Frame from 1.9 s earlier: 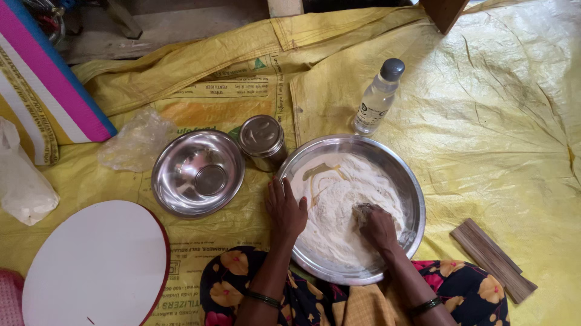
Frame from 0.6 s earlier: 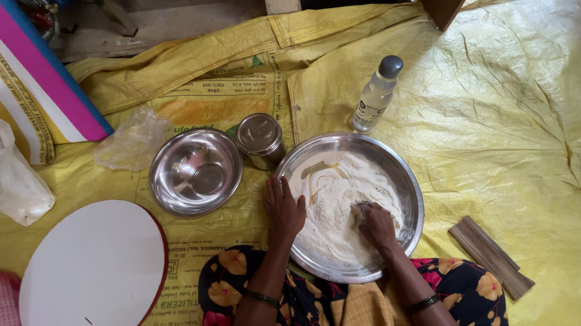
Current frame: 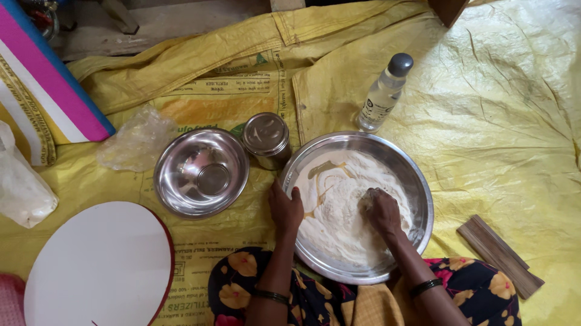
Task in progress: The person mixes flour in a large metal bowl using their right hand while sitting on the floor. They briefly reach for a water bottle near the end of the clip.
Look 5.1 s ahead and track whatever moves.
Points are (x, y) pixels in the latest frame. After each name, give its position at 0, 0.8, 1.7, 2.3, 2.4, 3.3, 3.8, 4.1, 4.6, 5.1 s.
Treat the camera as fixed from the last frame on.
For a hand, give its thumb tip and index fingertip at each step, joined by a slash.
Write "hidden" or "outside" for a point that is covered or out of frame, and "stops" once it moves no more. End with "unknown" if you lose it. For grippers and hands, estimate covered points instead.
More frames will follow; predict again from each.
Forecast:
left hand: (296, 188)/(274, 178) (286, 191)/(274, 175) (285, 193)/(283, 189) stops
right hand: (367, 205)/(369, 199) (370, 204)/(372, 201) (336, 208)/(333, 194) (308, 188)/(311, 171) (301, 194)/(309, 176) (345, 197)/(351, 195) (331, 229)/(331, 201) (350, 206)/(335, 187) (330, 183)/(342, 173) (330, 230)/(325, 206)

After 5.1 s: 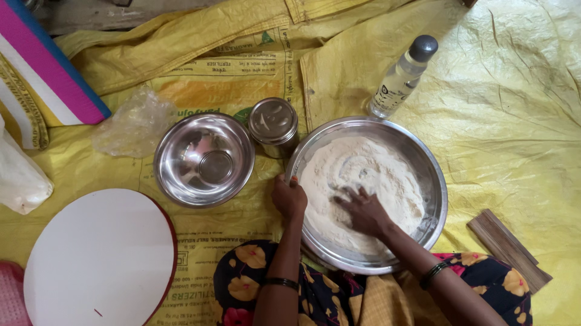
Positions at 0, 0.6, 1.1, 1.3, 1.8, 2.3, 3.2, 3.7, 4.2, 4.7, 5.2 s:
right hand: (337, 223)/(333, 198) (354, 192)/(354, 186) (347, 226)/(350, 195) (351, 221)/(338, 194) (357, 188)/(358, 180) (329, 218)/(327, 195) (358, 214)/(365, 183) (348, 232)/(340, 198) (353, 194)/(341, 174) (363, 174)/(376, 159) (320, 195)/(324, 172)

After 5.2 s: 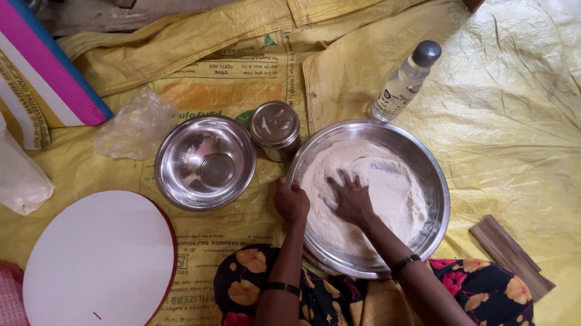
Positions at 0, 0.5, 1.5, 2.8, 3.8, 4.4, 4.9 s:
left hand: (295, 182)/(289, 180) (295, 182)/(290, 180) (294, 182)/(288, 179) (323, 174)/(300, 160) stops
right hand: (322, 199)/(327, 176) (362, 193)/(354, 176) (349, 204)/(341, 178) (320, 208)/(315, 184) (319, 175)/(321, 158) (331, 201)/(327, 180) (352, 178)/(354, 174)

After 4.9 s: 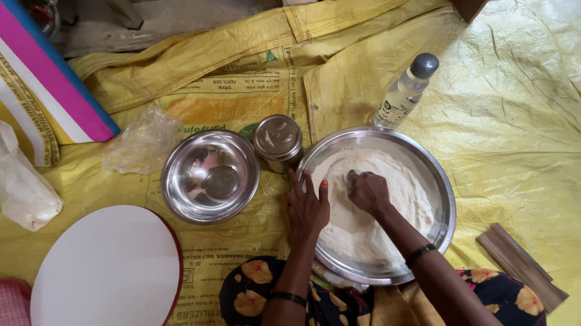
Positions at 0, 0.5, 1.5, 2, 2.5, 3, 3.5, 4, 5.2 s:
left hand: (324, 182)/(303, 171) (326, 183)/(301, 170) (322, 182)/(301, 167) (318, 180)/(302, 165) (313, 178)/(302, 165) (308, 177)/(301, 164) (309, 177)/(300, 165) (315, 179)/(300, 166) (317, 178)/(302, 165)
right hand: (354, 188)/(356, 183) (341, 237)/(344, 196) (361, 212)/(363, 193) (356, 228)/(337, 207) (361, 198)/(365, 194) (327, 171)/(339, 152) (318, 223)/(314, 199) (339, 220)/(330, 199) (338, 220)/(330, 194)

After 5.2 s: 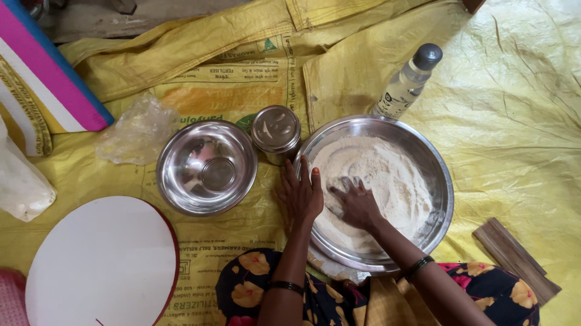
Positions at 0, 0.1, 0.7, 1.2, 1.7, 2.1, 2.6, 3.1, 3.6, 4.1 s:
right hand: (337, 213)/(329, 186) (333, 209)/(330, 188) (352, 183)/(360, 183) (341, 228)/(345, 190) (350, 197)/(348, 177) (329, 185)/(337, 175) (335, 231)/(330, 210) (358, 192)/(350, 176) (364, 200)/(376, 176) (391, 236)/(394, 200)

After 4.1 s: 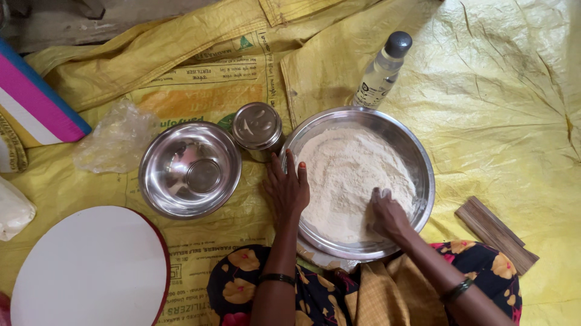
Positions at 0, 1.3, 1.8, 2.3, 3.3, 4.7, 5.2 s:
right hand: (378, 224)/(379, 189) (341, 196)/(332, 179) (347, 194)/(351, 188) (368, 224)/(371, 203) (336, 208)/(327, 186) (323, 213)/(313, 186) (342, 185)/(347, 178)

